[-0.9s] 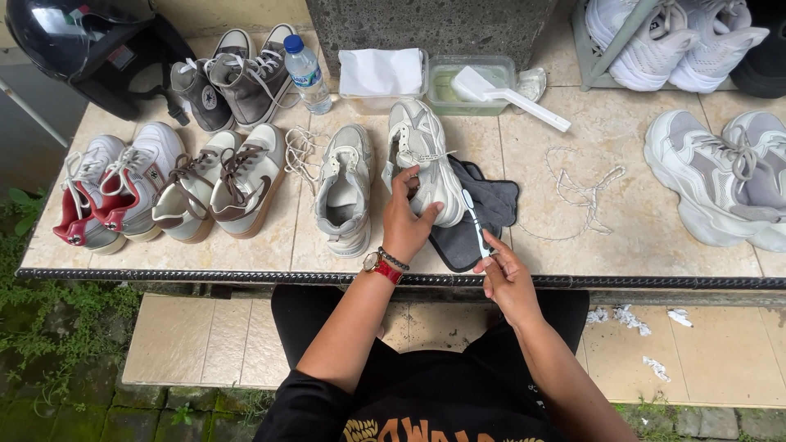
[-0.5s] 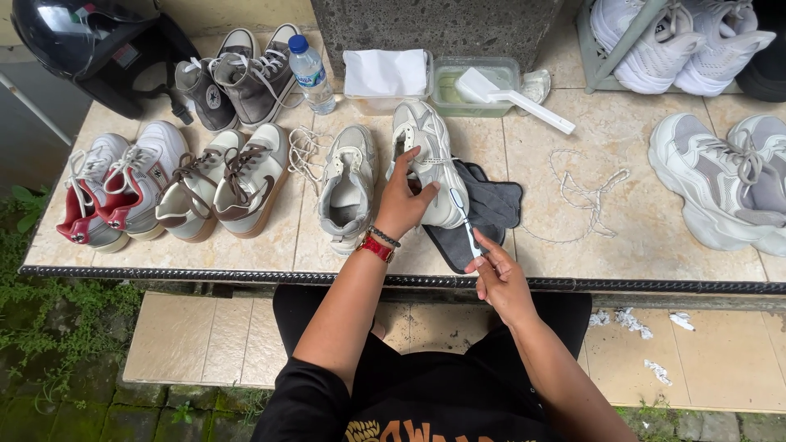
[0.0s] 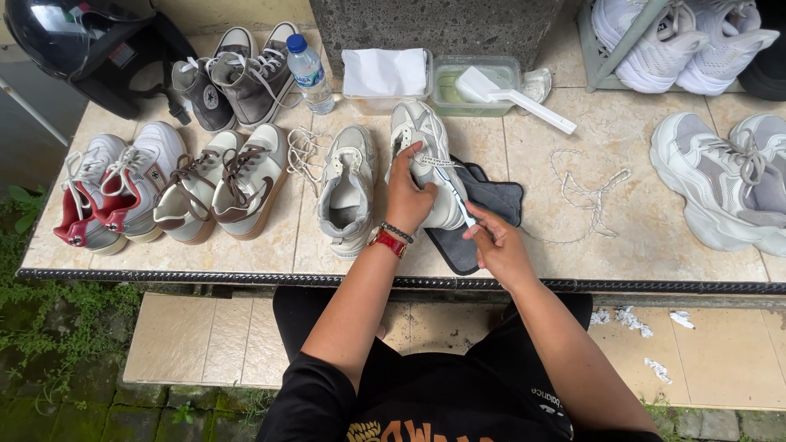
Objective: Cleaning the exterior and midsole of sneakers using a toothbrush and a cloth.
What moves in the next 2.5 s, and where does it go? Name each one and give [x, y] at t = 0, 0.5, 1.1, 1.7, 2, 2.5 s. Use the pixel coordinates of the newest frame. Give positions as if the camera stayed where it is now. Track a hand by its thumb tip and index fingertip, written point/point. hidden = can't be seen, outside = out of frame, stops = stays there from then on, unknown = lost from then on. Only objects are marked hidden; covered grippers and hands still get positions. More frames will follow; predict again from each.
white and blue toothbrush: [459, 203] [463, 204] [458, 199] [456, 201] [440, 165] [440, 175]
left hand: [427, 185]/[419, 140] [423, 159]/[406, 151] [416, 168]/[408, 152] [417, 167]/[409, 149] [411, 169]/[407, 148] [410, 176]/[405, 149]
right hand: [474, 228]/[469, 204] [481, 238]/[476, 214] [473, 228]/[468, 207] [470, 233]/[465, 211] [455, 193]/[449, 174] [457, 207]/[451, 187]

